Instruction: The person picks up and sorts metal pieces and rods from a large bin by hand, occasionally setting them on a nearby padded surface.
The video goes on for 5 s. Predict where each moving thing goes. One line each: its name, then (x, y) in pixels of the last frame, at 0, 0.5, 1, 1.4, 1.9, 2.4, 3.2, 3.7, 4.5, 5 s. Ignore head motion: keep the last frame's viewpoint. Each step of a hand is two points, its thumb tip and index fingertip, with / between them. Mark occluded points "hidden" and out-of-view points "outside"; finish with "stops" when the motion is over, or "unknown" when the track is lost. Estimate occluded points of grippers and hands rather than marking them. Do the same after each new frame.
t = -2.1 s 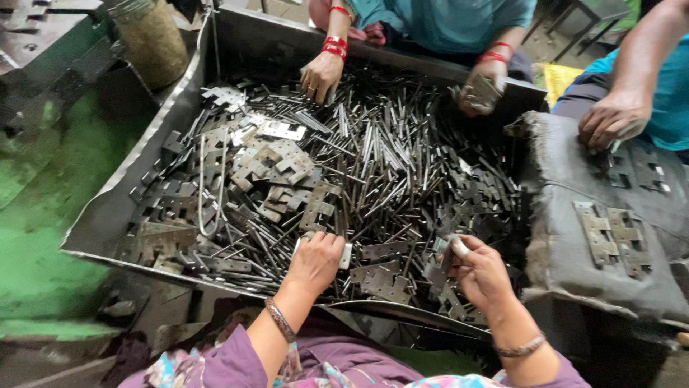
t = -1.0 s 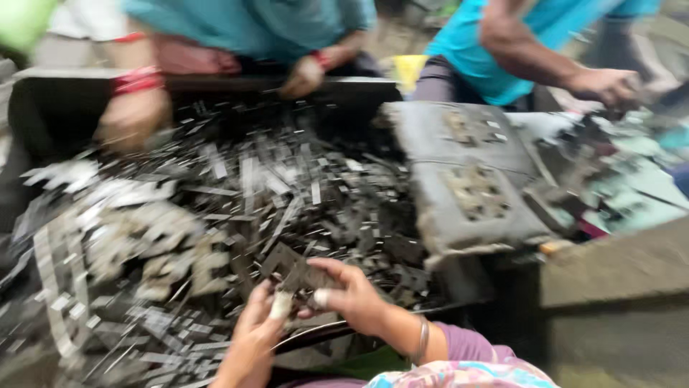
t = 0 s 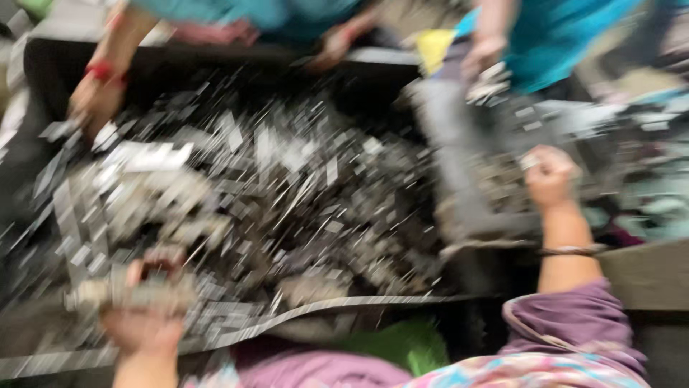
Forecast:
dark hinge leaf: (544, 166) (529, 178) hidden hidden hidden hidden hidden hidden hidden hidden
steel hinge leaf: (135, 293) (248, 288) (198, 300) (198, 298) (343, 195) (491, 169) (502, 197) (502, 197) hidden hidden
dark hinge leaf: hidden (306, 290) (338, 252) (300, 235) (349, 208) (502, 169) (505, 201) hidden hidden hidden
steel hinge leaf: hidden hidden hidden hidden hidden hidden (225, 264) (231, 279) (259, 316) (311, 254)
dark hinge leaf: hidden hidden hidden hidden hidden hidden (313, 281) (347, 234) (278, 327) (321, 266)
left hand: (110, 285)/(134, 265) (236, 297)/(240, 290) (210, 292)/(209, 285) (210, 281)/(214, 261) (242, 254)/(230, 235) (220, 267)/(220, 240) (238, 272)/(229, 260) (231, 299)/(228, 284) (249, 291)/(273, 283) (128, 327)/(132, 316)
right hand: (533, 160)/(529, 158) (345, 286)/(325, 261) (360, 240)/(355, 232) (315, 236)/(307, 214) (360, 218)/(348, 201) (491, 180)/(491, 169) (323, 289)/(301, 267) (351, 223)/(347, 216) (283, 340)/(250, 317) (337, 271)/(320, 252)

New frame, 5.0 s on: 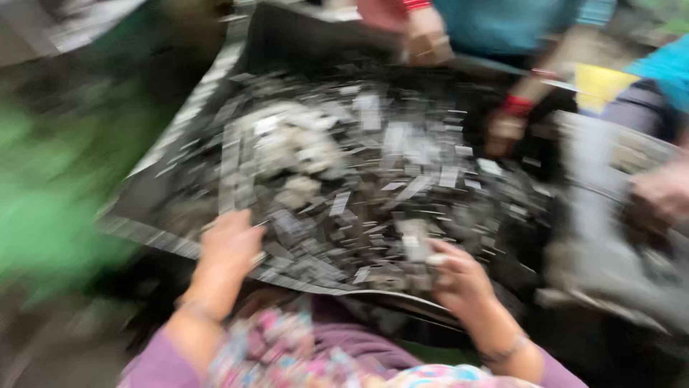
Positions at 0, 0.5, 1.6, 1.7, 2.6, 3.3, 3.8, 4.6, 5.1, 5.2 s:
steel hinge leaf: (415, 239) (665, 232) hidden hidden hidden hidden hidden hidden hidden hidden
dark hinge leaf: (420, 253) (667, 244) hidden hidden hidden hidden hidden hidden hidden hidden
steel hinge leaf: hidden hidden (325, 224) (317, 206) (278, 247) (338, 273) (371, 252) (648, 252) stops
dark hinge leaf: hidden hidden (503, 229) (503, 220) (409, 184) (388, 226) (382, 244) (666, 248) (666, 248) hidden
steel hinge leaf: hidden hidden hidden hidden hidden hidden hidden hidden (292, 224) (247, 224)
left hand: (252, 241)/(256, 234) (257, 235)/(255, 222) (301, 222)/(316, 225) (303, 224)/(295, 205) (270, 230)/(288, 215) (356, 265)/(359, 245) (372, 282)/(362, 242) (307, 242)/(282, 242) (270, 220)/(270, 211) (225, 208)/(229, 216)
right hand: (436, 263)/(421, 241) (666, 254)/(685, 225) (485, 234)/(500, 217) (497, 222)/(509, 206) (397, 192)/(391, 178) (395, 234)/(388, 206) (402, 264)/(396, 230) (494, 222)/(501, 201) (459, 247)/(474, 234) (474, 245)/(482, 242)

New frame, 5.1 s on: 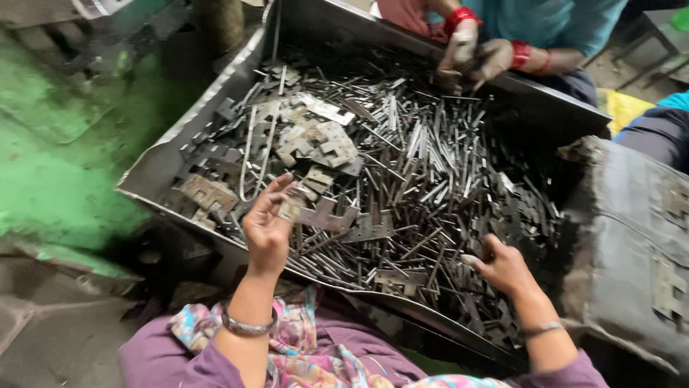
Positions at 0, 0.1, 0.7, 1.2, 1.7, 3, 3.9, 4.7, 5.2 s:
steel hinge leaf: (321, 214) (283, 209) (320, 232) (326, 243) (369, 253) (651, 277) (651, 277) hidden hidden
dark hinge leaf: hidden (478, 266) (471, 244) (417, 242) (380, 263) (665, 282) (665, 282) hidden hidden
steel hinge leaf: hidden hidden hidden hidden hidden (320, 198) (323, 234) (591, 237) hidden
steel hinge leaf: hidden hidden hidden hidden hidden (467, 284) (449, 249) (596, 251) hidden
left hand: (290, 208)/(292, 200) (250, 191)/(253, 199) (333, 227)/(334, 224) (311, 216)/(317, 204) (356, 246)/(373, 246) (308, 192)/(313, 190) (343, 220)/(343, 210) (342, 257)/(354, 233) (256, 208)/(265, 199)
right hand: (467, 258)/(483, 247) (483, 258)/(492, 256) (478, 259)/(476, 237) (427, 258)/(424, 234) (390, 291)/(380, 256) (471, 289)/(458, 271) (462, 247)/(455, 226) (597, 261)/(603, 239) (664, 315)/(687, 294)

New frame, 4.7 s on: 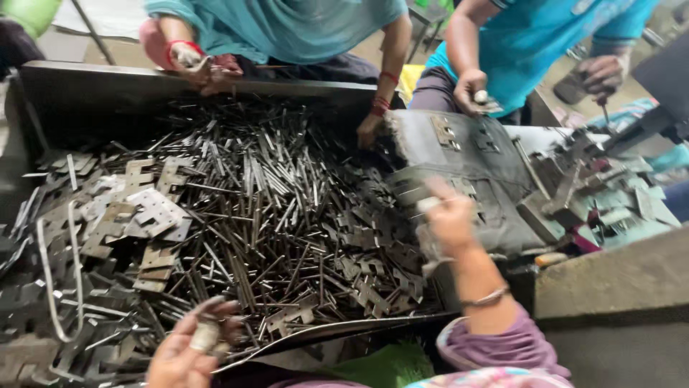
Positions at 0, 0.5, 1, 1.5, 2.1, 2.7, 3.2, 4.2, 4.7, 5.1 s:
U-shaped metal rod: (60, 272) (60, 272) (60, 272) (24, 273) outside outside (221, 252) outside (215, 256) (280, 231)
left hand: (207, 332)/(215, 298) (59, 345)/(70, 326) outside outside outside outside outside outside outside outside
right hand: (425, 209)/(422, 189) (478, 227)/(482, 205) (48, 317)/(61, 264) (61, 288)/(52, 234) (34, 305)/outside (28, 332)/outside (274, 245)/(225, 222) (47, 325)/outside (269, 257)/(218, 220) (292, 257)/(279, 201)

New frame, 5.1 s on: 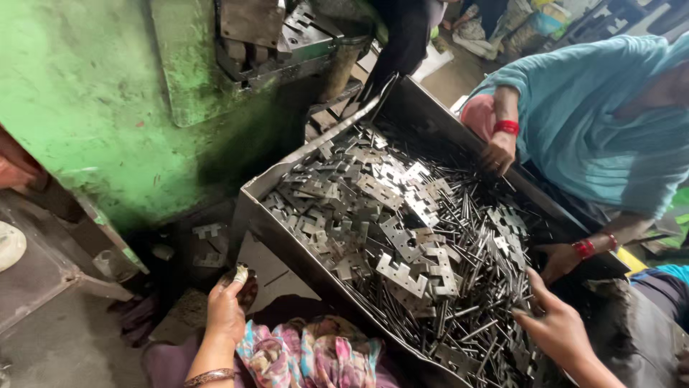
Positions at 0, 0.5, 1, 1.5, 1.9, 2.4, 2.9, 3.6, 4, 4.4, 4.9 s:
U-shaped metal rod: (519, 289) (295, 209) (369, 237) (457, 292) (512, 308) (386, 179) (415, 215) (474, 255) (495, 275) (503, 296) (465, 289)
left hand: (243, 274)/(242, 273) (239, 271)/(245, 272) (227, 271)/(231, 266) (338, 286)/(331, 267) (414, 308)/(410, 265) (399, 295)/(397, 272) (413, 299)/(383, 236) (422, 307)/(419, 239) (417, 301)/(418, 234) (408, 293)/(407, 236) (390, 290)/(391, 244)
right hand: (513, 314)/(534, 269) (332, 228)/(304, 196) (423, 253)/(394, 221) (521, 329)/(488, 278) (536, 347)/(533, 310) (383, 182)/(395, 168) (460, 245)/(448, 214) (497, 309)/(512, 267) (530, 332)/(552, 306) (543, 352)/(554, 324) (496, 308)/(499, 294)

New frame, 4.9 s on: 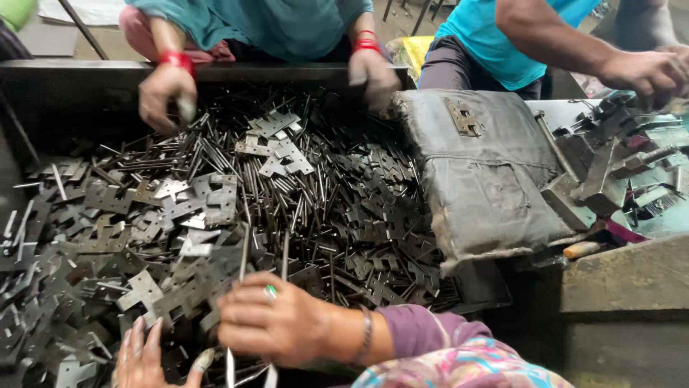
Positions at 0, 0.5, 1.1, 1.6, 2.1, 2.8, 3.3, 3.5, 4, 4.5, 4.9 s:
U-shaped metal rod: (262, 291) (295, 286) (81, 257) stops
shiny hinge leaf: hidden hidden hidden hidden (220, 258) (149, 322) (289, 313) (284, 293) (304, 304) (454, 177) hidden
dark hinge leaf: hidden hidden hidden hidden hidden (362, 277) (365, 276) (377, 253) (316, 308) (460, 185) hidden
left hand: (204, 353)/(157, 320) (208, 349)/(171, 317) (237, 323)/(201, 285) (233, 294)/(219, 266) (233, 278)/(224, 247) (144, 289)/(159, 270) (284, 311)/(282, 313) (290, 291)/(287, 287) (318, 302)/(315, 293) (277, 342)/(266, 333) (280, 327)/(265, 324)
right hand: (250, 340)/(233, 332) (272, 366)/(266, 353) (341, 280)/(294, 260) (375, 278)/(349, 251) (379, 281)/(353, 258) (367, 279)/(362, 262) (376, 284)/(365, 269) (383, 266)/(380, 248) (341, 332)/(316, 305) (454, 194)/(453, 181) (452, 198)/(449, 178)

